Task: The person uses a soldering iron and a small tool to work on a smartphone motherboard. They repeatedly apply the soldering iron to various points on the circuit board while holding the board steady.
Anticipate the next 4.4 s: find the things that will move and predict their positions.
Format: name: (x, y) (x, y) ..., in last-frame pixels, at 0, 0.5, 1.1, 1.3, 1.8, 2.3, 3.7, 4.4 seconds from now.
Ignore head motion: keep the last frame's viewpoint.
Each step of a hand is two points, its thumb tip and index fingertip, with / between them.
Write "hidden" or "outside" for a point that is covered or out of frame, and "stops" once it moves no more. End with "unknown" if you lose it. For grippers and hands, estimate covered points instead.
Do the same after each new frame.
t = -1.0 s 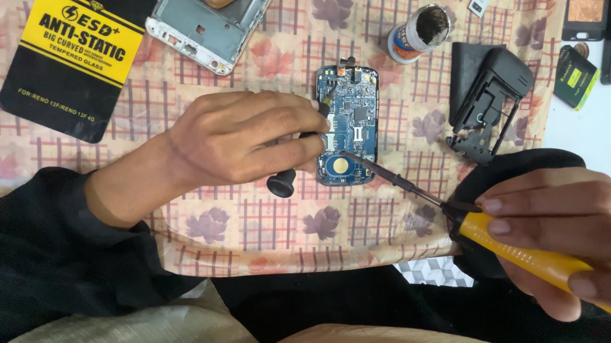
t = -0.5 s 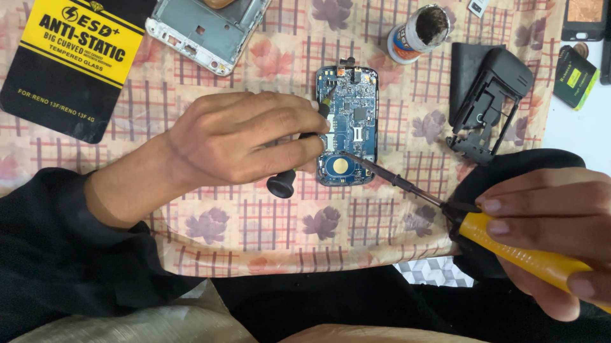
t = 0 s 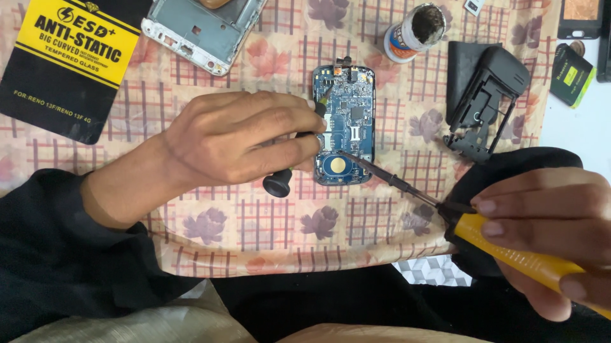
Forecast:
yellow-handled soldering iron: (470, 227) (468, 232) (497, 233) (497, 234) (490, 230) stops
small black and green screwdriver: (301, 139) (301, 139) (301, 138) (301, 138) (302, 139) (302, 138) (302, 138) (266, 97)
left hand: (320, 158)/(315, 142) (323, 156)/(321, 143) (318, 155)/(315, 142) (309, 154)/(305, 144) (317, 159)/(312, 142) (329, 156)/(321, 142) (321, 151)/(311, 136) (287, 98)/(288, 95)
right hand: (559, 330)/(565, 268) (532, 334)/(547, 268) outside/(577, 278) (593, 341)/(567, 266) (583, 342)/(570, 275) (567, 326)/(566, 276) (586, 329)/(598, 265) (560, 327)/(582, 270)

